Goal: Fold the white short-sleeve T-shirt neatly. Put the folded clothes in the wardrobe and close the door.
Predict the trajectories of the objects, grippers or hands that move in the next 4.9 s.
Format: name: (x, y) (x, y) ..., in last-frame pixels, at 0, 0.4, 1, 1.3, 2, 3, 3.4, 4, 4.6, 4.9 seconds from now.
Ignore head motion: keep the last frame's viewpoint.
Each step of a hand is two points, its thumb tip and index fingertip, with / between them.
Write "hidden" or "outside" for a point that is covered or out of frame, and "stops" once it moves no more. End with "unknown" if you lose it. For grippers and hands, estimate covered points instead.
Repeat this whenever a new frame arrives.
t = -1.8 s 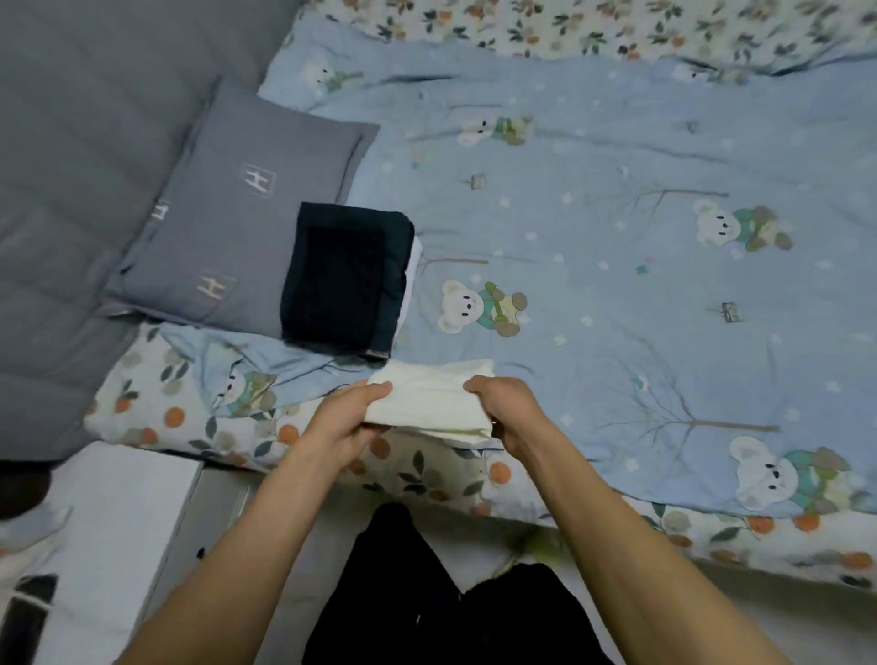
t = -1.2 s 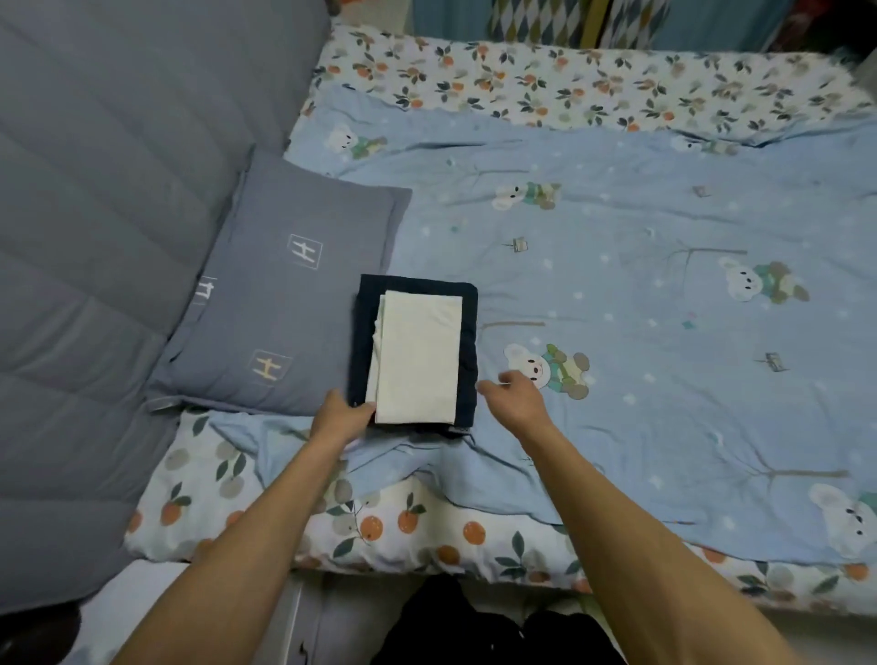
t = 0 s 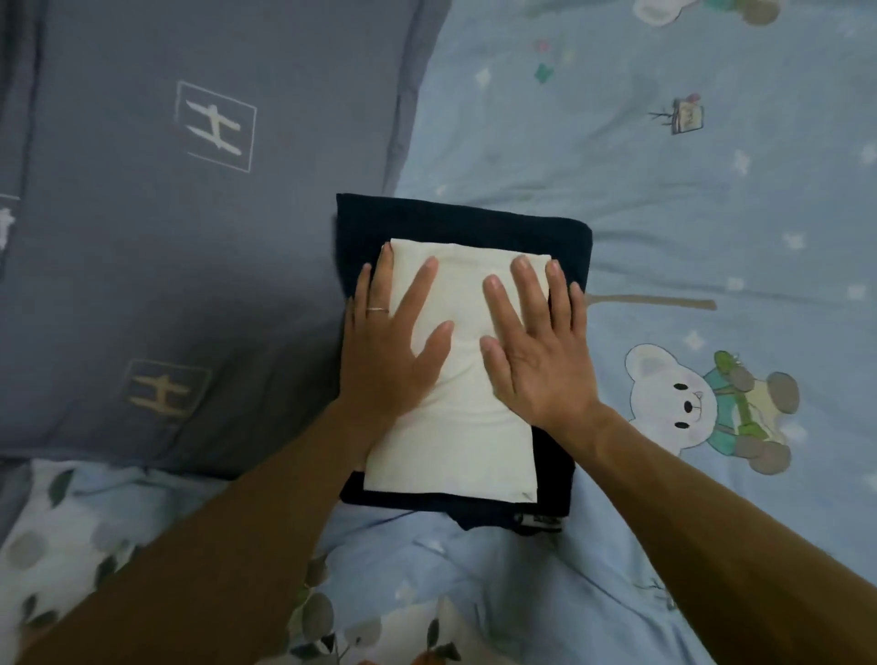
folded white T-shirt: (456, 370) (458, 395) (444, 380) (470, 411) hidden hidden hidden hidden hidden hidden
stack of folded navy and white clothes: (462, 362) (461, 371) (455, 366) (477, 392) hidden hidden hidden hidden hidden hidden
left hand: (448, 318)/(427, 261) (429, 362)/(403, 331) (396, 333)/(358, 306) (413, 371)/(426, 360) unknown
right hand: (487, 336)/(494, 276) (518, 364)/(579, 315) (510, 351)/(537, 317) (536, 368)/(543, 345) unknown

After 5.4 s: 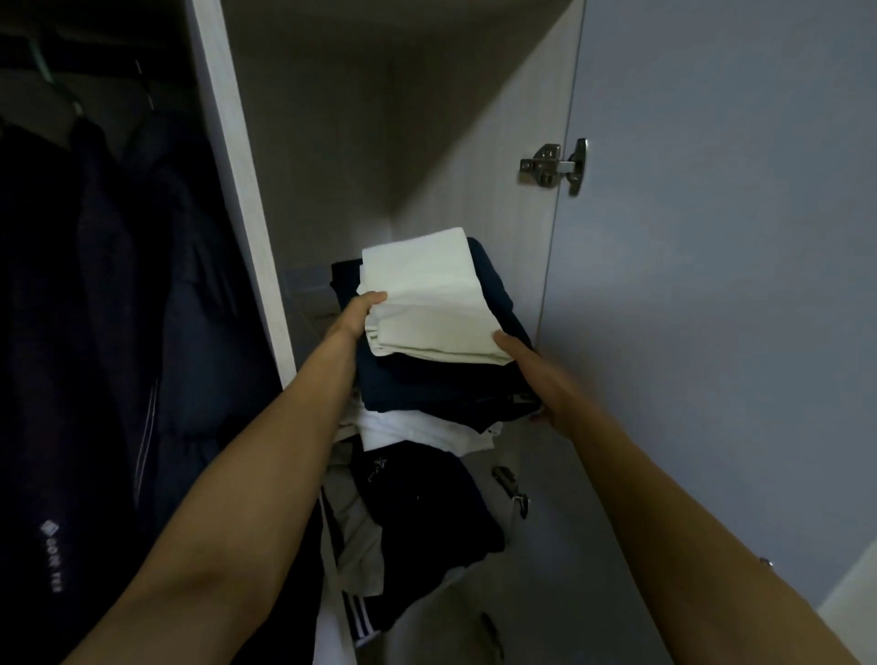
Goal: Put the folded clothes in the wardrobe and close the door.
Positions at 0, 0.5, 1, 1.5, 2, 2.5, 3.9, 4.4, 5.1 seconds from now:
folded white T-shirt: (429, 298) (410, 284) (389, 255) (373, 241) (360, 243) (360, 243) (360, 243) hidden hidden
stack of folded navy and white clothes: (438, 350) (428, 341) (400, 297) (380, 278) (362, 287) (362, 287) (362, 287) hidden hidden
narrow white wardrobe door with black handle: (713, 302) (713, 302) (713, 302) (713, 302) (713, 302) (713, 302) (487, 361) (370, 331) hidden
dark puffer jacket: (212, 343) (212, 343) (212, 343) (212, 343) (212, 343) (212, 343) (212, 343) (188, 440) (159, 483)
left hand: (385, 295)/(392, 313) (446, 423)/(451, 327) (420, 339)/(422, 279) (399, 311)/(401, 266) (443, 310)/(451, 305) (662, 449)/(691, 451) (260, 450)/(268, 430) (266, 486)/(257, 389) (256, 479)/(257, 439)
right hand: (490, 326)/(509, 344) (470, 314)/(478, 328) (471, 298)/(488, 315) (475, 297)/(473, 302) (508, 328)/(501, 322) (805, 496)/(793, 487) (352, 377)/(385, 394) (312, 366)/(318, 357) (313, 496)/(319, 503)

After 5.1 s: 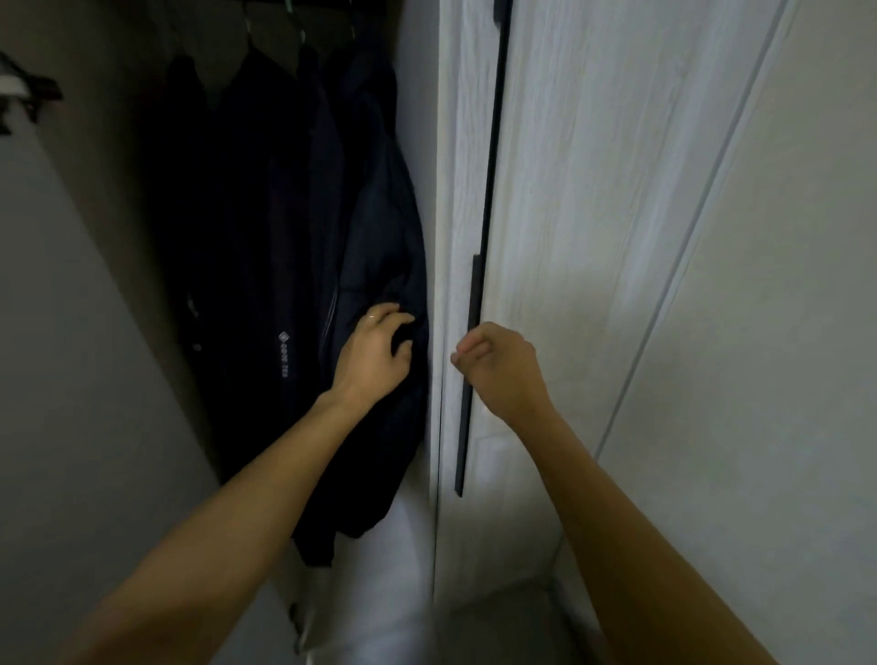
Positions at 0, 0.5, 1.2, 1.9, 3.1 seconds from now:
wide white wardrobe door with black handle: (89, 411) (89, 411) (91, 479) (292, 369) (242, 338)
dark puffer jacket: (381, 302) outside outside hidden hidden
left hand: (405, 342)/(407, 314) outside outside (424, 505)/(406, 508) (395, 488)/(408, 470)
right hand: (456, 352)/(461, 356) outside outside (486, 595)/(487, 599) (517, 580)/(522, 568)

